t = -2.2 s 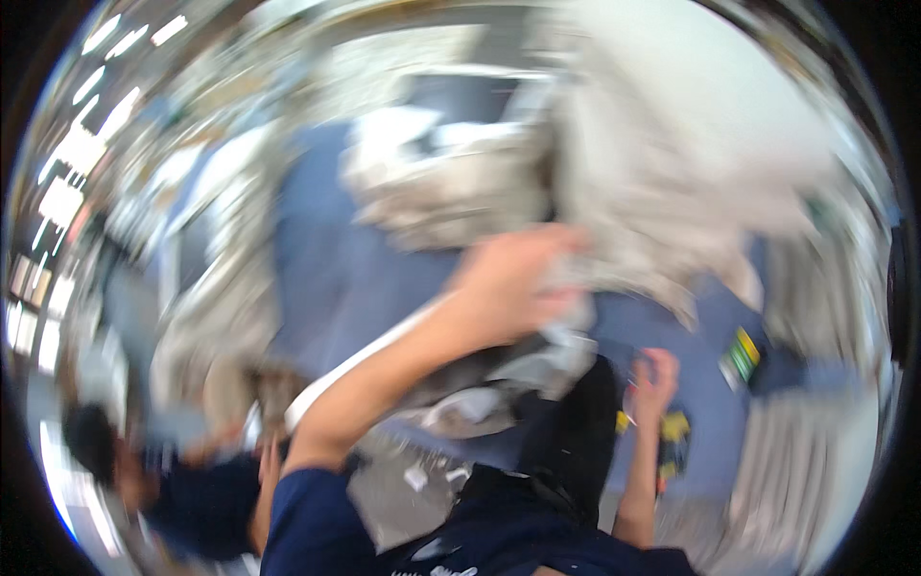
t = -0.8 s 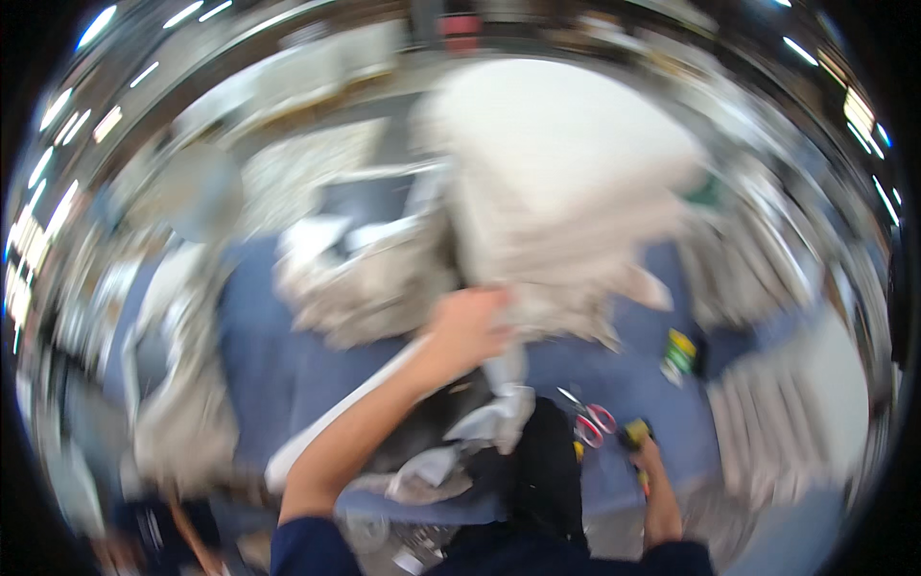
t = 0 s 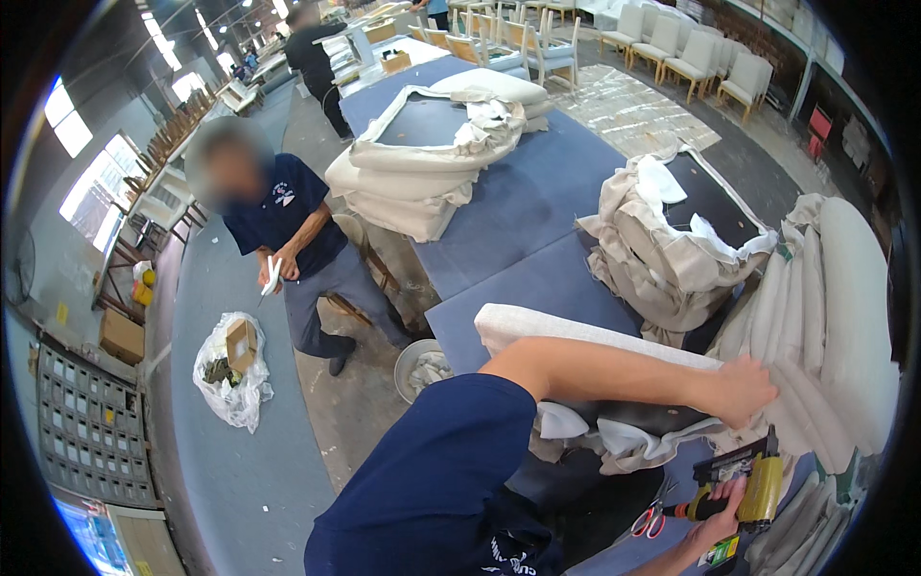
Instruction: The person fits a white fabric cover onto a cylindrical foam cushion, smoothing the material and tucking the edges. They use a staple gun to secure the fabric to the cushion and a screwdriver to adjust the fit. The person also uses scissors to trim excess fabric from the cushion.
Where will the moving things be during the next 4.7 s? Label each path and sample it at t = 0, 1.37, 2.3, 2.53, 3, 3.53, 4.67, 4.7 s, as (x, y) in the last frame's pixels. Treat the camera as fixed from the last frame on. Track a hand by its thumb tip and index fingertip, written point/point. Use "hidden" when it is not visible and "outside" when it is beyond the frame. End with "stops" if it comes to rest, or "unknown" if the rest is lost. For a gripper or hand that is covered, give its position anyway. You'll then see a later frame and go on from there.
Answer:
off-white fabric-covered seat cushion: (604, 403) (655, 406) (692, 425) (675, 423) (647, 476) (668, 471) (650, 453) (648, 456)
yellow and black staple gun: (748, 482) (736, 456) (687, 568) stops
yellow-handled screwdriver: (646, 523) (646, 523) (646, 523) (623, 554) (715, 574) (726, 551) hidden hidden
left hand: (736, 420)/(755, 395) (729, 393)/(750, 378) (748, 404)/(751, 407) (752, 444)/(744, 440) (753, 497)/(726, 501) (757, 473)/(734, 485) (756, 491)/(740, 492) (755, 491)/(740, 492)
right hand: (741, 480)/(735, 484) (697, 443)/(712, 439) (597, 523)/(607, 526) (595, 552)/(605, 553) outside/(686, 573) (707, 547)/(705, 541) (703, 489)/(710, 489) (701, 493)/(708, 493)

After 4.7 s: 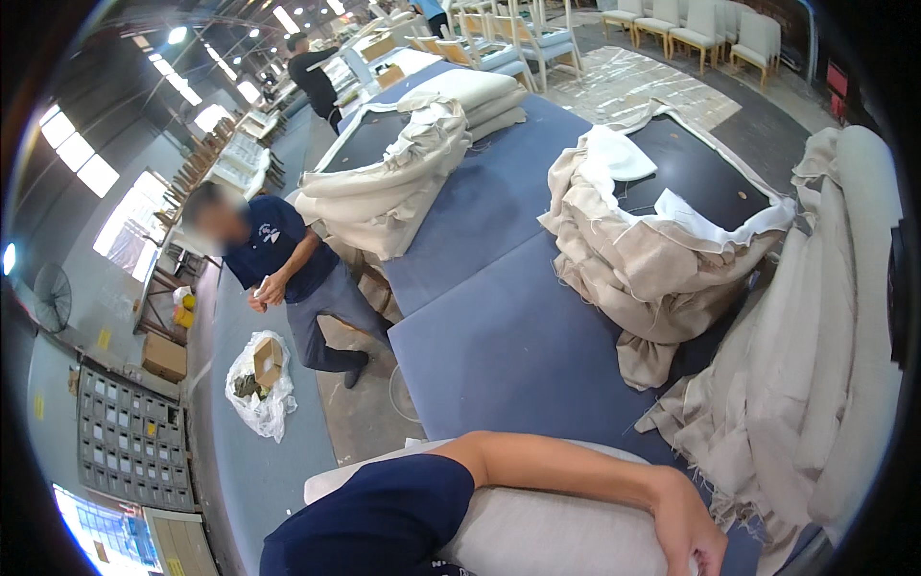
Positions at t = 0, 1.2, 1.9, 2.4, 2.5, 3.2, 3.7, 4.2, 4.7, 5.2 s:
off-white fabric-covered seat cushion: (532, 526) (494, 532) (493, 545) (510, 537) (541, 534) (489, 497) (382, 387) (440, 440) (477, 421) (484, 438)
yellow-handled screwdriver: hidden outside outside outside outside outside (513, 573) outside outside hidden
left hand: outside (691, 549)/(652, 553) (694, 572)/(687, 570) (684, 555)/(690, 568) (705, 559)/(707, 566) (628, 560)/(648, 526) (399, 297)/(400, 261) (547, 460)/(570, 368) (589, 548)/(636, 486) (590, 567)/(634, 516)
right hand: (705, 533)/(714, 533) outside outside outside unknown

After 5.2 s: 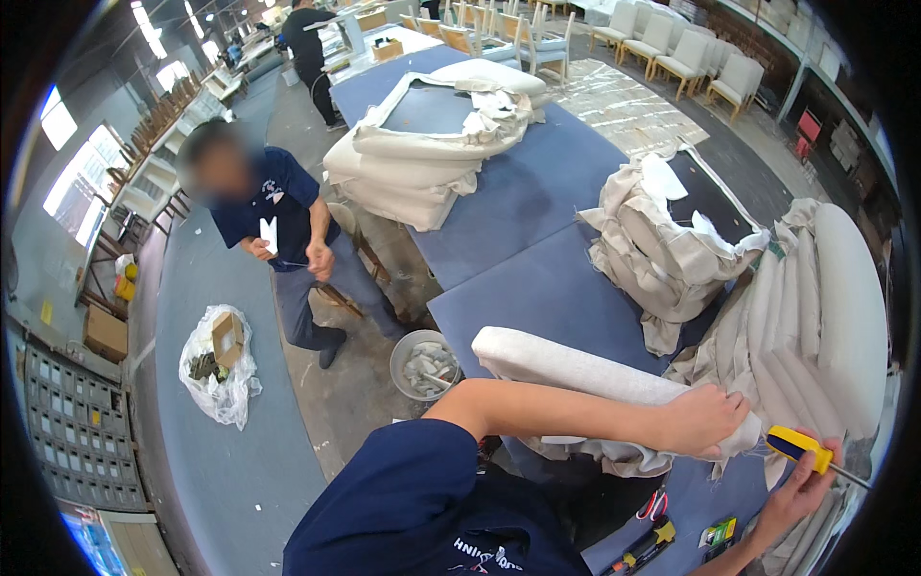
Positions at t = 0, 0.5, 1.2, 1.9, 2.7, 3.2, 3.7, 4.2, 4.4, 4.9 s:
off-white fabric-covered seat cushion: (604, 386) (634, 413) (635, 423) (713, 467) (684, 452) (650, 486) (633, 492) (633, 494) (631, 493) (641, 493)
yellow-handled screwdriver: (809, 452) (812, 474) (785, 448) (735, 512) (709, 478) stops
thin metal upholstery needle: hidden hidden hidden hidden hidden (732, 544) (731, 526) (742, 549) (739, 552) (714, 531)
left hand: (707, 455)/(733, 405) (688, 472)/(737, 426) (686, 479)/(736, 438) (719, 470)/(715, 454) (745, 461)/(739, 456) (759, 474)/(726, 500) (688, 543)/(695, 537) (687, 543)/(696, 539) (684, 544)/(694, 541) (690, 539)/(698, 537)
right hand: (803, 447)/(816, 428) (798, 461)/(817, 447) (784, 446)/(800, 433) (654, 506)/(665, 504) (633, 515)/(635, 511) (744, 535)/(736, 536) (724, 531)/(737, 525) (710, 542)/(727, 540) (707, 543)/(723, 540) (707, 530)/(722, 531)

